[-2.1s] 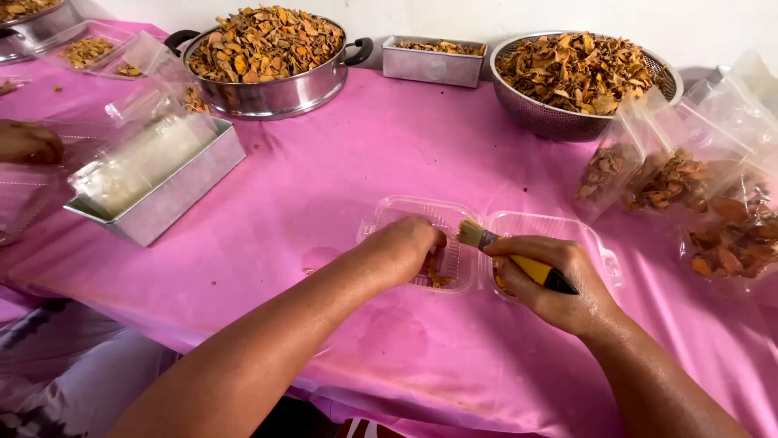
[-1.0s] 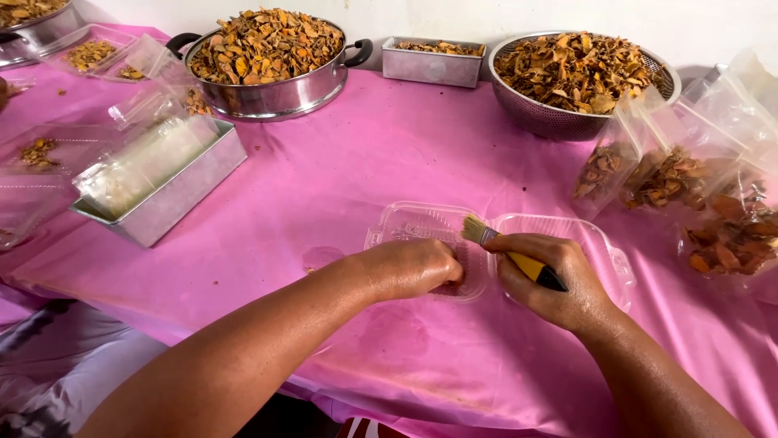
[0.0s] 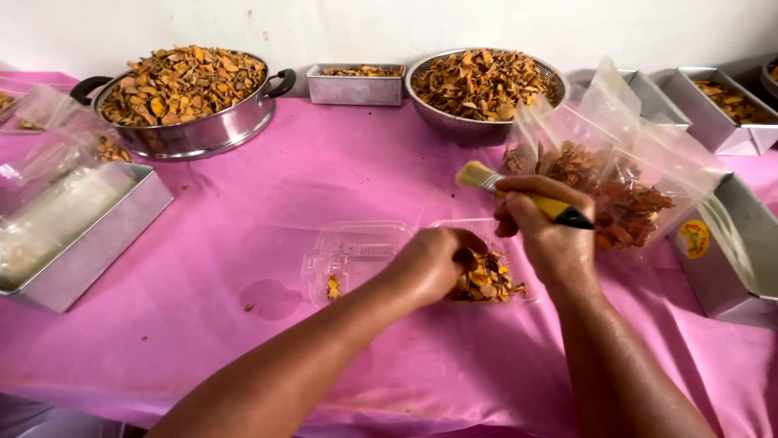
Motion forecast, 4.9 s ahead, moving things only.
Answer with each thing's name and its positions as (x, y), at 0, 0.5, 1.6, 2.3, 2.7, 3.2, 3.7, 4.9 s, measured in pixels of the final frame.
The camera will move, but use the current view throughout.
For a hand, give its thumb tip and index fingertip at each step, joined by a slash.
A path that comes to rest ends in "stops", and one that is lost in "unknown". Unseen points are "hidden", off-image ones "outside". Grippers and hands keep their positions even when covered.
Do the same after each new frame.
yellow-handled paintbrush: (525, 196) (477, 213) (508, 225) (498, 227) (499, 215) (485, 240) (539, 196) (430, 301)
clear plastic clamshell container: (419, 263) (419, 263) (419, 263) (436, 261) (446, 271) stops
left hand: (473, 261)/(486, 255) (375, 268)/(378, 267) (359, 272)/(365, 281) (375, 275)/(379, 278) (395, 255)/(401, 231) (407, 234)/(407, 207) (462, 254)/(510, 239) (369, 242)/(373, 246)
right hand: (509, 200)/(497, 186) (480, 239)/(470, 209) (511, 249)/(497, 223) (500, 245)/(481, 219) (482, 228)/(469, 213) (461, 246)/(449, 244) (522, 194)/(513, 188) (550, 280)/(535, 256)

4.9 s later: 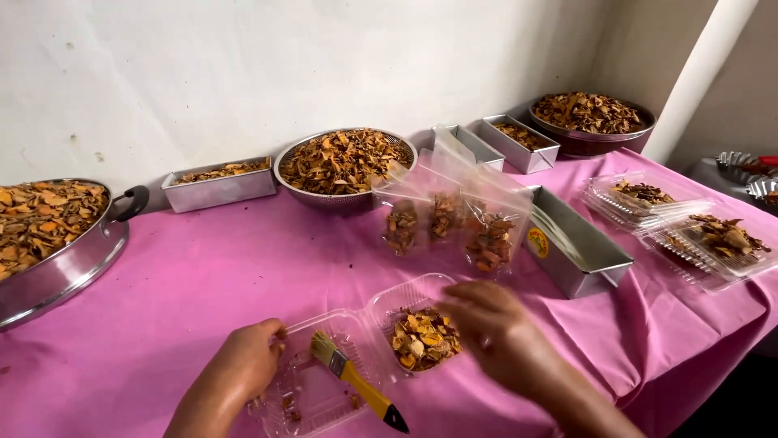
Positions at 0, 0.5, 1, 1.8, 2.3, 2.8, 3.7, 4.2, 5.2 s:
clear zip bag: hidden hidden hidden hidden (569, 230) (506, 243) (286, 292) (340, 293) (339, 268)
left hand: (277, 344)/(284, 346) (280, 323)/(275, 315) (226, 308)/(245, 274) (243, 306)/(257, 277) (283, 293)/(283, 279) (290, 288)/(244, 240) (245, 278)/(269, 245) (332, 316)/(323, 268) (378, 352)/(347, 273)
right hand: (453, 321)/(434, 304) (583, 272)/(576, 249) (665, 229)/(668, 217) (552, 203)/(554, 198) (568, 230)/(565, 231) unknown

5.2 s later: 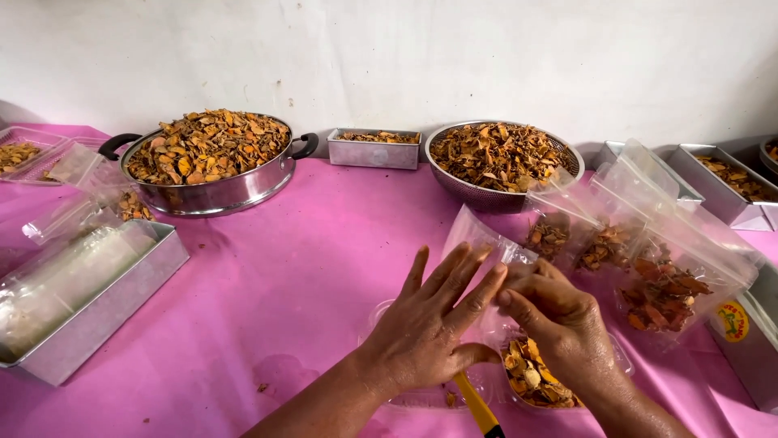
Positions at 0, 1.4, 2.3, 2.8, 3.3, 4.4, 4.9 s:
yellow-handled paintbrush: (472, 399) (472, 399) (472, 399) (472, 399) (472, 399) (725, 308) outside
clear zip bag: (489, 262) (492, 309) (495, 308) (493, 321) (498, 312) (446, 263) (456, 264)
left hand: (500, 362)/(501, 270) (497, 365)/(481, 253) (480, 327)/(495, 261) (503, 370)/(495, 260) (489, 371)/(492, 260) (443, 303)/(427, 220) (463, 306)/(432, 221)
right hand: (498, 299)/(493, 309) (516, 313)/(485, 308) (500, 308)/(493, 297) (494, 326)/(474, 293) (488, 337)/(469, 285) outside outside

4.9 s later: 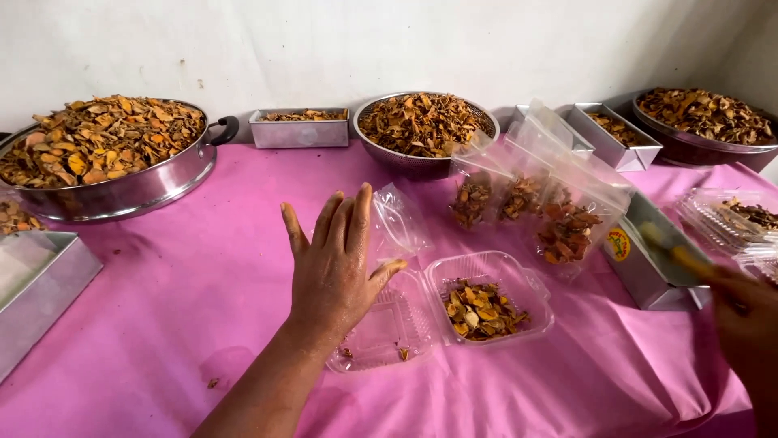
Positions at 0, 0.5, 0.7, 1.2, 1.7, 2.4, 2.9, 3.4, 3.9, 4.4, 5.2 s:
yellow-handled paintbrush: (687, 258) (651, 257) stops
clear zip bag: (391, 227) (395, 237) (402, 245) (402, 242) (405, 236) (422, 230) (444, 212) (413, 215) (406, 217) (415, 227) (416, 238)
left hand: (403, 267)/(362, 189) (400, 278)/(378, 196) (407, 285)/(390, 203) (402, 281)/(385, 200) (406, 279)/(380, 195) (424, 276)/(405, 190) (445, 257)/(428, 171) (415, 257)/(389, 172) (412, 262)/(387, 176) (420, 270)/(400, 188) (433, 277)/(408, 201)
right hand: (712, 285)/(703, 271) (513, 300)/(499, 280) (492, 321)/(461, 295) (472, 320)/(426, 286) (463, 286)/(451, 280) (448, 266)/(438, 254) (453, 240)/(454, 242) (463, 235)/(456, 225) (445, 223)/(449, 197) (451, 220)/(451, 197) (435, 228)/(442, 203)

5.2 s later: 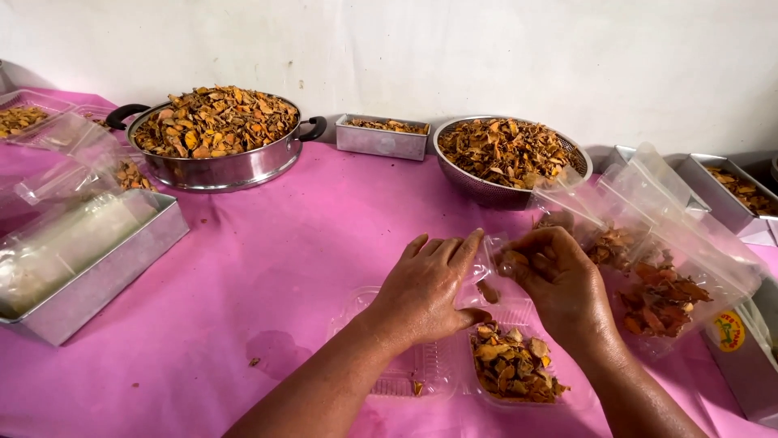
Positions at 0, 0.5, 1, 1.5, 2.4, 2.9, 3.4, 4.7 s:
clear zip bag: (479, 274) (470, 246) (462, 234) (462, 245) (488, 272) (492, 269) (474, 256) (484, 274)
left hand: (490, 319)/(479, 232) (489, 290)/(467, 195) (475, 283)/(444, 181) (457, 286)/(452, 206) (482, 316)/(484, 234) (494, 322)/(481, 216) (473, 300)/(463, 207) (479, 324)/(484, 228)
right hand: (502, 267)/(516, 242) (565, 247)/(560, 238) (497, 375)/(473, 348) (499, 354)/(484, 341) (505, 287)/(514, 242) (542, 256)/(536, 241) (500, 381)/(463, 357) (526, 287)/(521, 253)

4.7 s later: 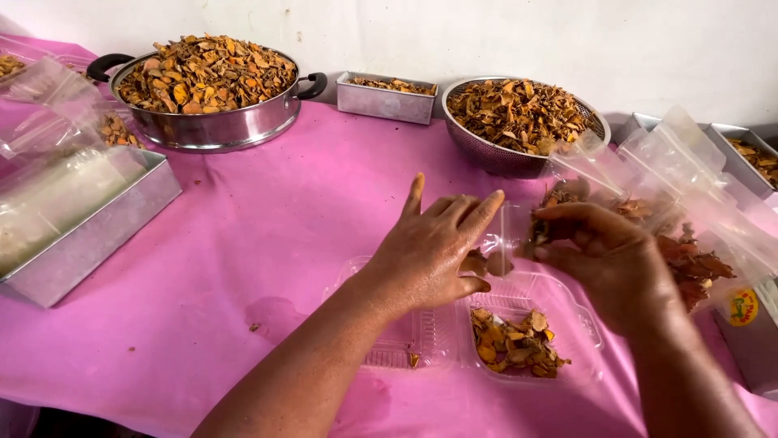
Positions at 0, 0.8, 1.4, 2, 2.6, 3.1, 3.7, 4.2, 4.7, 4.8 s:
clear plastic clamshell container: (462, 325) (462, 325) (457, 311) (468, 325) (480, 322) (480, 322) (480, 322) (480, 322) (471, 319) (474, 322)
clear zip bag: (496, 243) (490, 222) (443, 181) (490, 229) (502, 240) (510, 251) (521, 252) (522, 243) (478, 201) (495, 237)
left hand: (487, 295)/(499, 193) (511, 240)/(495, 146) (442, 180)/(449, 129) (491, 276)/(487, 170) (506, 290)/(500, 186) (519, 307)/(512, 203) (529, 313)/(526, 205) (534, 288)/(544, 207) (507, 245)/(482, 131) (501, 290)/(496, 177)
right hand: (541, 257)/(537, 222) (642, 223)/(638, 205) (498, 311)/(492, 284) (522, 328)/(506, 315) (542, 245)/(537, 228) (540, 252)/(542, 226) (609, 224)/(593, 202) (590, 218)/(592, 197) (494, 332)/(479, 324) (495, 333)/(481, 323)

